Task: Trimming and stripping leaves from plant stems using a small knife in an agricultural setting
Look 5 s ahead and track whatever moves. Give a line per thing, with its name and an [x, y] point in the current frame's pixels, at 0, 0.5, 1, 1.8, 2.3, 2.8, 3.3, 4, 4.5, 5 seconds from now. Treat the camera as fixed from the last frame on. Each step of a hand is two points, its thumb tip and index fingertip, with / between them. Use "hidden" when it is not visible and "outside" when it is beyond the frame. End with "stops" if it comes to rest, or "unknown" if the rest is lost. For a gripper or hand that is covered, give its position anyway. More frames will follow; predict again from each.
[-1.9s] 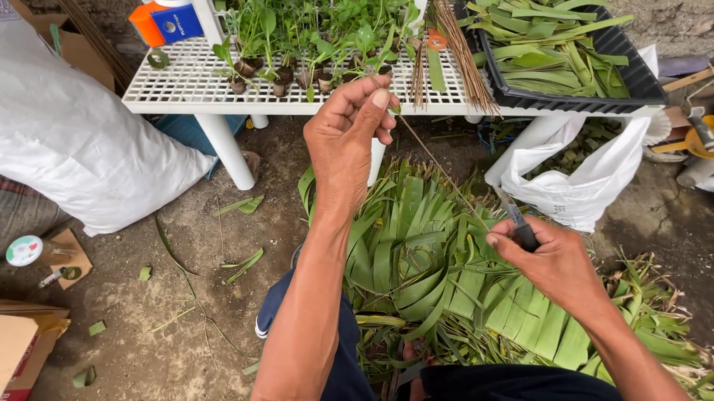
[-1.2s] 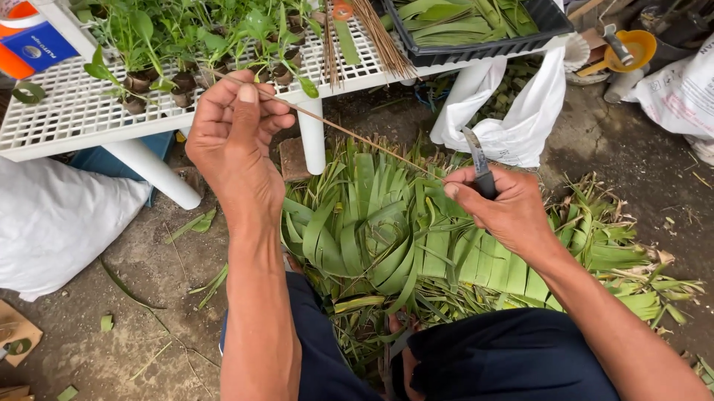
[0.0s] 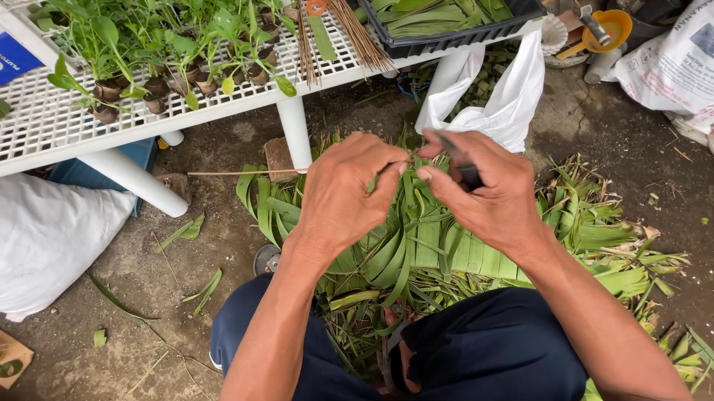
small black-handled knife: [460, 162] [432, 167] [436, 166] [454, 201] [444, 160] [443, 165] [435, 169] [431, 174] [424, 202] [431, 190]
thin brown stick: [301, 170] [295, 195] [297, 189] [354, 126] [347, 140] [331, 144] [337, 149] [335, 151] [337, 145] [335, 151]
left hand: [394, 165]/[402, 163] [399, 162]/[405, 164] [385, 173]/[398, 177] [357, 128]/[356, 117] [381, 143]/[381, 133] [414, 179]/[422, 174] [418, 173]/[425, 171] [413, 176]/[416, 184] [408, 191]/[421, 193] [411, 185]/[418, 191]
right hand: [424, 174]/[428, 131] [422, 162]/[426, 162] [429, 167]/[422, 170] [436, 229]/[433, 236] [453, 188]/[434, 179] [451, 192]/[449, 168] [445, 189]/[442, 171] [441, 191]/[439, 173] [431, 212]/[434, 189] [434, 204]/[432, 186]

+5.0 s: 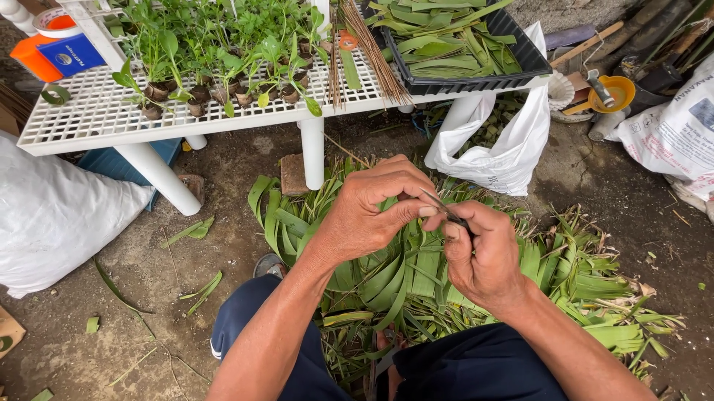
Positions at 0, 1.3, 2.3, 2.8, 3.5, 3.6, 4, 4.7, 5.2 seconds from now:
small black-handled knife: [448, 214] [457, 202] [452, 203] [457, 198] [460, 197] [459, 197] [456, 204] stops
thin brown stick: [370, 168] [382, 186] [388, 186] [391, 184] [389, 189] [389, 189] [386, 190] [378, 190] [370, 186]
right hand: [450, 227]/[449, 210] [459, 220]/[461, 202] [455, 219]/[457, 202] [460, 215]/[461, 197] [461, 216]/[461, 198] [461, 216]/[462, 198] [459, 220]/[461, 204] stops

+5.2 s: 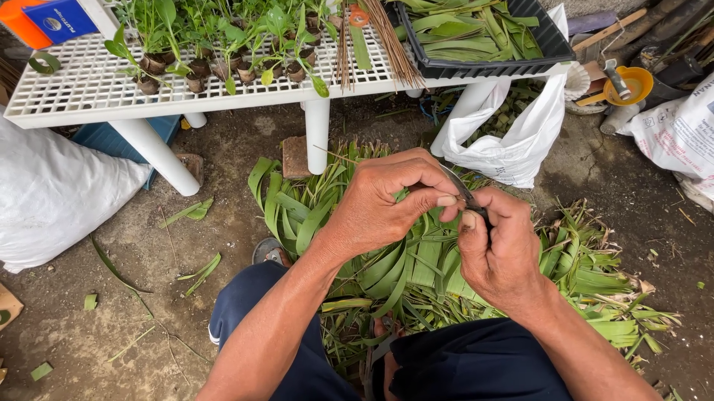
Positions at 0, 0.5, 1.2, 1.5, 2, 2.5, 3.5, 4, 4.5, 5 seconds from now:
small black-handled knife: [467, 197] [464, 206] [463, 208] [461, 208] [464, 209] [473, 215] [456, 168] [505, 173] [465, 190] [497, 170]
thin brown stick: [382, 172] [379, 173] [374, 174] [379, 178] [382, 165] [386, 171] [347, 200] [427, 186] [371, 132] [415, 158]
left hand: [455, 194]/[455, 207] [450, 198]/[449, 211] [447, 203]/[445, 215] [449, 205]/[447, 215] [448, 208]/[456, 203] [448, 210]/[457, 209] [438, 176]/[441, 178] [463, 189]/[469, 184] [396, 125]/[401, 117] [448, 165]/[453, 158]
right hand: [471, 211]/[475, 194] [464, 219]/[466, 204] [462, 219]/[458, 219] [459, 219]/[460, 207] [468, 221]/[468, 209] [468, 222]/[475, 206] [459, 183]/[460, 172] [483, 186]/[476, 185] [454, 203]/[447, 208] [504, 190]/[488, 173]

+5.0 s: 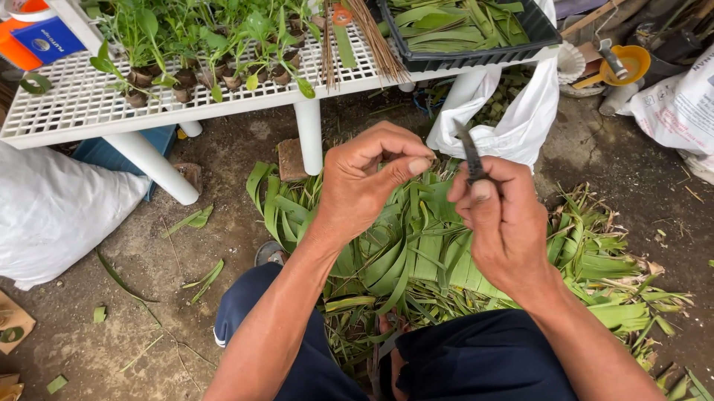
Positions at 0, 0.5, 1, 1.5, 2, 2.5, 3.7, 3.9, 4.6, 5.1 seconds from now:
small black-handled knife: [474, 164] [455, 171] [454, 176] [452, 188] [446, 209] [449, 201] [458, 190] [461, 191] [446, 192] [453, 189]
thin brown stick: [390, 157] [399, 169] [395, 171] [389, 176] [380, 159] [373, 168] [388, 178] [387, 179] [389, 183] [394, 183]
left hand: [424, 162]/[427, 155] [441, 179]/[443, 180] [438, 179]/[440, 185] [438, 187]/[439, 189] [434, 199]/[441, 201] [434, 198]/[438, 199] [437, 199]/[440, 189] [432, 195]/[436, 188] [427, 195]/[433, 197] [425, 194]/[434, 193]
right hand: [482, 183]/[466, 167] [469, 192]/[463, 176] [466, 192]/[462, 175] [462, 201]/[461, 184] [458, 217]/[456, 195] [458, 209]/[452, 203] [460, 203]/[458, 197] [466, 206]/[475, 192] [448, 204]/[465, 180] [458, 202]/[480, 178]

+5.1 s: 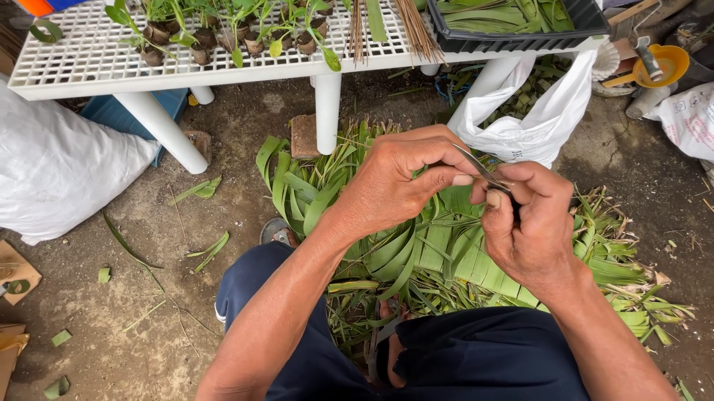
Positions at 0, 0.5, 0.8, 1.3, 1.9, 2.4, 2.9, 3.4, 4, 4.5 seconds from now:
thin brown stick: [430, 165] [443, 173] [457, 176] [474, 172] [496, 180] [521, 176] [537, 178] [547, 171] [543, 170] [542, 163]
left hand: [461, 180]/[473, 179] [461, 186]/[469, 177] [450, 179]/[460, 177] [452, 183]/[458, 169] [456, 179]/[459, 177] [449, 176]/[456, 169] [453, 181]/[456, 179] [443, 175]/[451, 170] [443, 172]/[447, 168] [441, 169]/[445, 165]
right hand: [492, 191]/[520, 167] [489, 189]/[510, 169] [501, 194]/[517, 172] [490, 187]/[485, 182] [483, 189]/[490, 160] [499, 187]/[510, 159] [483, 187]/[480, 184] [488, 186]/[497, 160] [485, 184]/[488, 165] [484, 186]/[488, 161]

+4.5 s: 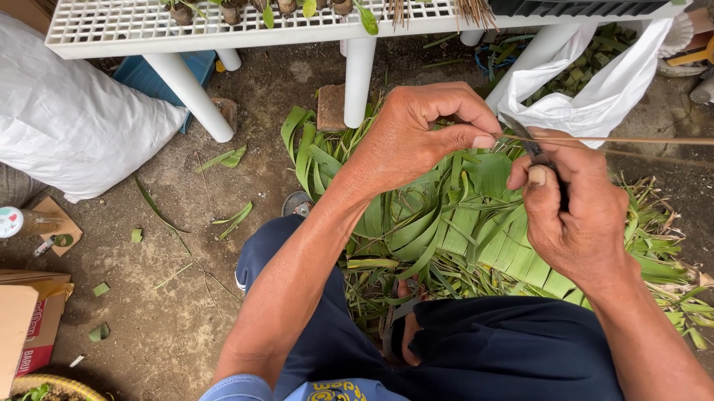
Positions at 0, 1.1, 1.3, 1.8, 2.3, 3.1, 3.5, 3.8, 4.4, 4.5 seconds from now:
small black-handled knife: [535, 153] [496, 130] hidden hidden hidden [529, 154] [484, 148] [525, 50] outside outside
thin brown stick: [614, 139] [644, 95] [592, 65] [570, 64] [447, 42] [450, 94] [433, 97] outside outside outside
left hand: [488, 143]/[494, 139] [498, 134]/[506, 85] [503, 126]/[513, 101] [497, 118]/[504, 108] [462, 73]/[463, 72] [435, 95]/[442, 84] [420, 74]/[431, 70] [338, 13]/outside outside outside
right hand: [534, 165]/[543, 136] [509, 165]/[507, 118] [492, 163]/[496, 145] [485, 169]/[487, 139] [480, 188]/[476, 175] [504, 166]/[502, 159] [473, 158]/[475, 162] [500, 67]/[504, 63] outside outside

